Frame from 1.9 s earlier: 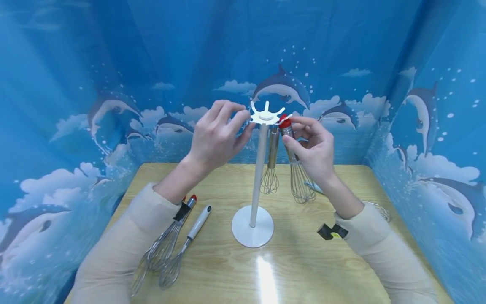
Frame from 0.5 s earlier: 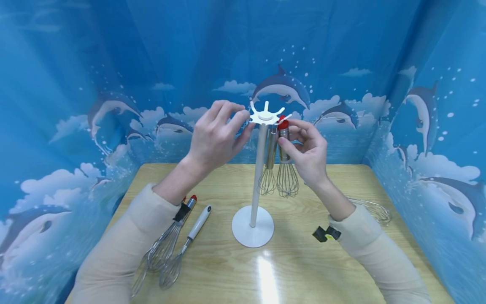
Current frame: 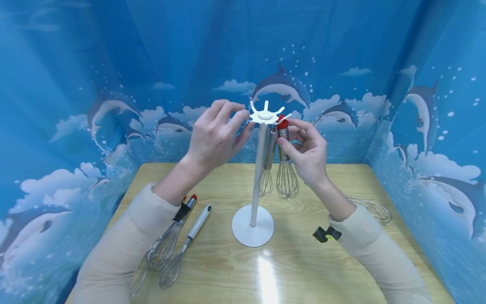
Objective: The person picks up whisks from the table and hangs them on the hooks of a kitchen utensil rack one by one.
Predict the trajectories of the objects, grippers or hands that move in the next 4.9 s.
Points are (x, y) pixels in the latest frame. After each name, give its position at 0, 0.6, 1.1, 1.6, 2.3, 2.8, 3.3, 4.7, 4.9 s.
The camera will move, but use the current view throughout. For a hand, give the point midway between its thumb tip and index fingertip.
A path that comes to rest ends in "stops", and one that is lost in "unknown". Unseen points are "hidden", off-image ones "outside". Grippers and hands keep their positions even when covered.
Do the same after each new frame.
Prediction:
steel whisk with red cap: (285, 160) (283, 162) (279, 164) (277, 165) (273, 165) stops
left hand: (249, 119) (248, 118) (245, 118) (244, 117) stops
right hand: (283, 130) (281, 133) (279, 138) (277, 138) (272, 141) (285, 145) (296, 151) (311, 172) (312, 173)

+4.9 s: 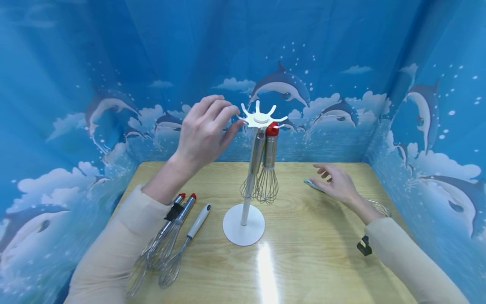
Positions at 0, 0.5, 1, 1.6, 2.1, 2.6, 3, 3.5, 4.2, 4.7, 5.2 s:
whisk with light blue handle: (310, 183) (310, 183) (310, 183) (342, 197) (343, 197) (343, 197) (342, 196) (341, 196) (337, 195) (335, 193) (333, 190)
right hand: (312, 173) (314, 174) (314, 176) (315, 180) (312, 182) (311, 184) (311, 183) (310, 180) (312, 175) (312, 170) (313, 166)

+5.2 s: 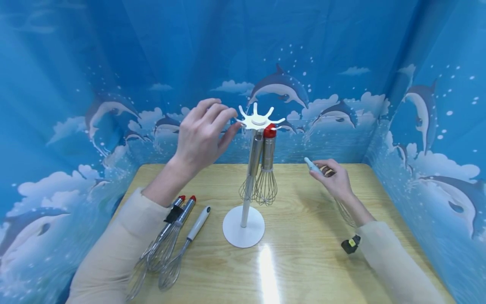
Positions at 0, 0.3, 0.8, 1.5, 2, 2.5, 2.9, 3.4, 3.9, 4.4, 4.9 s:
whisk with light blue handle: (332, 191) (329, 189) (324, 186) (316, 179) (311, 173) (306, 166) (303, 163) (300, 159) (298, 157) (297, 156) (293, 157)
right hand: (312, 167) (311, 165) (306, 162) (301, 156) (299, 149) (298, 140) (296, 136) (292, 132) (290, 131) (288, 129) (282, 132)

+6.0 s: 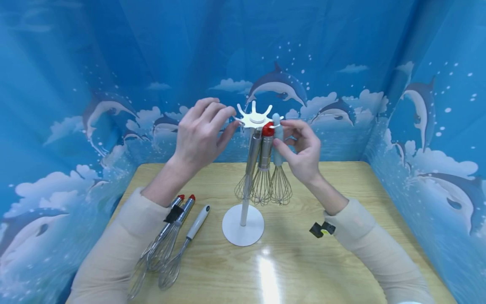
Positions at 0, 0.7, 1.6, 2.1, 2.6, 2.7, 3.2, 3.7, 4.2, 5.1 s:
left hand: (236, 116) (235, 116) (211, 144) (205, 173) (202, 195) (202, 198) (198, 210) (199, 218) (200, 223) (201, 225)

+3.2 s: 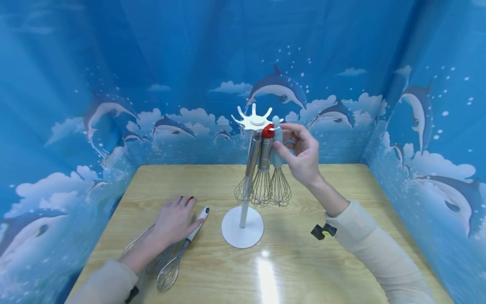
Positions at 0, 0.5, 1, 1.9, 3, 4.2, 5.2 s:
whisk with white handle: (185, 245) (185, 245) (185, 245) (187, 243) (188, 243) (192, 233) (192, 215)
left hand: (198, 211) (199, 220) (199, 224) (200, 227) (202, 227) (200, 214) (196, 198)

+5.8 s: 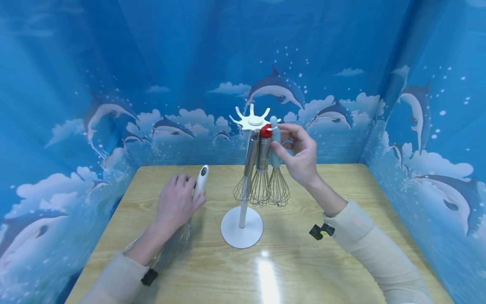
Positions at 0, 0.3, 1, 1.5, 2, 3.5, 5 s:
whisk with white handle: (194, 204) (197, 196) (207, 185) (210, 180) (211, 173) (216, 174) (219, 177)
left hand: (198, 189) (201, 182) (211, 167) (216, 161) (218, 154) (225, 154) (229, 157)

